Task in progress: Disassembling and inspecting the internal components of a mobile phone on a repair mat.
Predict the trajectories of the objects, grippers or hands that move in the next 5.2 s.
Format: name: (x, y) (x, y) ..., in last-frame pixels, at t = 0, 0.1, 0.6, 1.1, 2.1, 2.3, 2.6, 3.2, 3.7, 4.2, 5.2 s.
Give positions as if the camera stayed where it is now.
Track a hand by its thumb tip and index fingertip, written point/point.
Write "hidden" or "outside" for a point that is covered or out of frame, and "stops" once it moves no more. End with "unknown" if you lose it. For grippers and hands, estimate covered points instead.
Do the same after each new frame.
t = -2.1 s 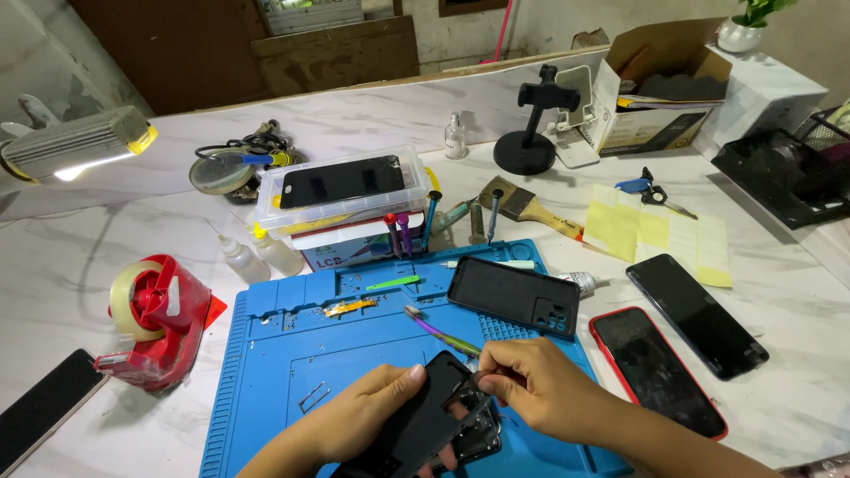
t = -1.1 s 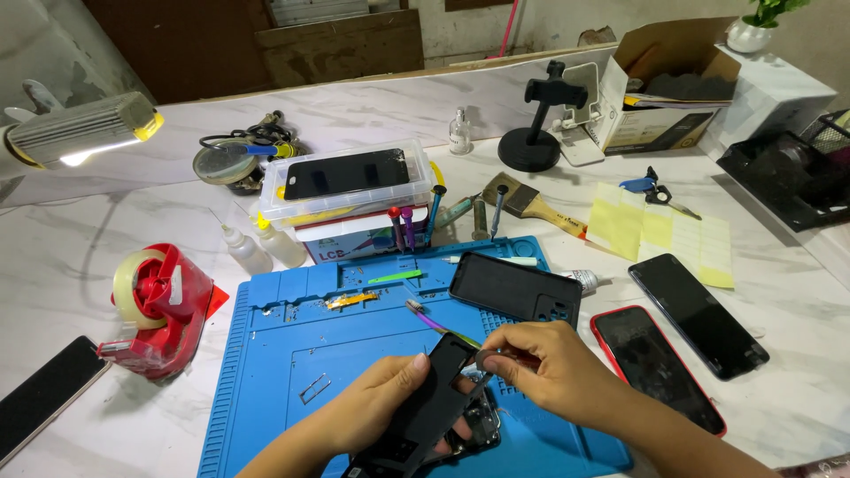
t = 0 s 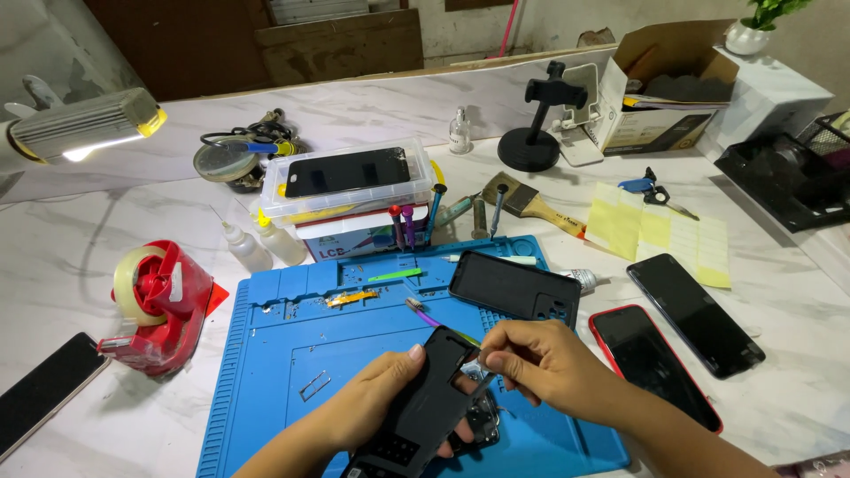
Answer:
black phone back cover: (418, 408) (423, 409) (433, 420) (426, 416) (432, 423) (432, 427) (429, 430) (427, 421) (428, 430) (423, 431) (425, 440)
thin metal pry tool: (497, 352) (497, 353) (502, 363) (492, 359) (492, 374) (489, 379) (487, 385) (491, 373) (488, 384) (487, 384) (485, 396)
left hand: (426, 346)/(474, 390) (432, 350)/(471, 394) (442, 373)/(469, 415) (437, 356)/(470, 402) (445, 378)/(467, 421) (449, 380)/(470, 424) (450, 381)/(469, 427) (438, 364)/(471, 411) (449, 386)/(470, 429) (443, 373)/(470, 434) (453, 387)/(468, 441)
right hand: (484, 357)/(483, 368) (482, 357)/(483, 370) (474, 370)/(497, 386) (481, 363)/(488, 369) (488, 378)/(492, 386) (487, 383)/(497, 391) (488, 386)/(497, 393) (495, 371)/(498, 377) (491, 383)/(500, 390) (485, 384)/(494, 392) (497, 397)/(498, 406)

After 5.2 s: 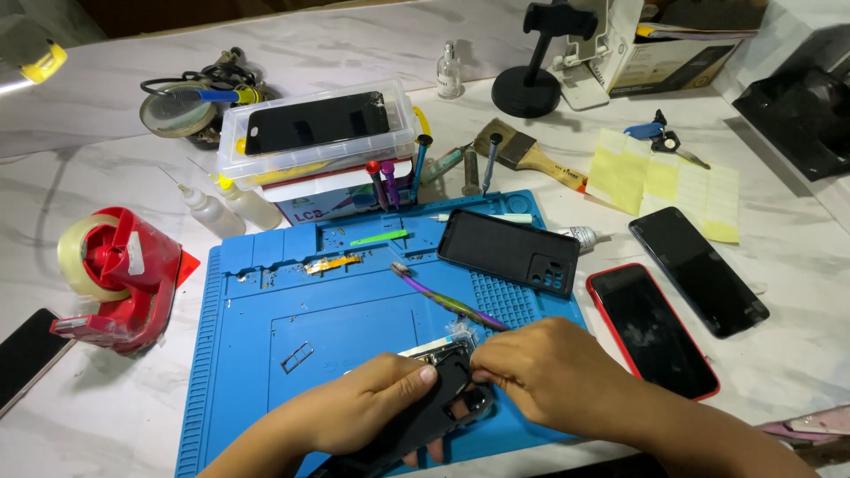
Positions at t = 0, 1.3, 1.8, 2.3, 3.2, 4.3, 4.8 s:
black phone back cover: (409, 422) (405, 418) (402, 419) (405, 410) (401, 424) (409, 398) (419, 409)
thin metal pry tool: (474, 370) (475, 361) (470, 362) (479, 347) (467, 363) (476, 315) (470, 328)
left hand: (439, 367)/(456, 419) (436, 360)/(460, 401) (434, 357)/(453, 405) (427, 345)/(461, 393) (437, 361)/(454, 408) (414, 334)/(459, 358) (423, 342)/(468, 377)
right hand: (487, 371)/(489, 381) (483, 362)/(488, 369) (471, 366)/(494, 371) (480, 351)/(484, 362) (474, 365)/(488, 371) (482, 323)/(485, 305) (479, 335)/(477, 325)

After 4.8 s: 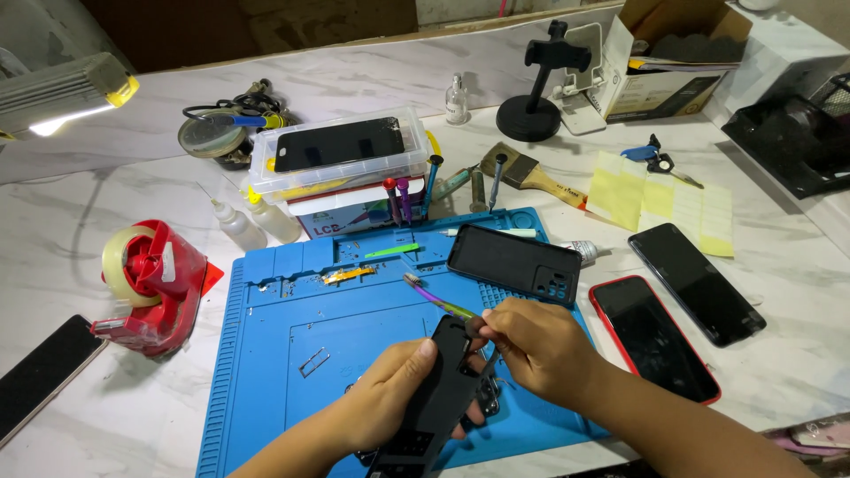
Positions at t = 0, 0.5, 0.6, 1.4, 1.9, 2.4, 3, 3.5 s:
black phone back cover: (433, 400) (436, 411) (437, 412) (416, 403) (430, 401) (433, 411) (434, 409) (426, 406)
thin metal pry tool: (479, 327) (492, 342) (490, 341) (588, 291) (506, 351) (486, 371) (474, 376) (468, 356)
left hand: (437, 336)/(478, 373) (443, 346)/(487, 393) (444, 347)/(489, 397) (435, 343)/(473, 392) (440, 349)/(483, 348) (446, 382)/(484, 351) (446, 373)/(477, 340) (439, 357)/(467, 324)
right hand: (488, 333)/(486, 324) (491, 330)/(507, 343) (490, 334)/(509, 346) (596, 263)/(572, 300) (468, 353)/(476, 332) (475, 364)/(487, 372) (463, 386)/(478, 389) (471, 375)/(479, 378)

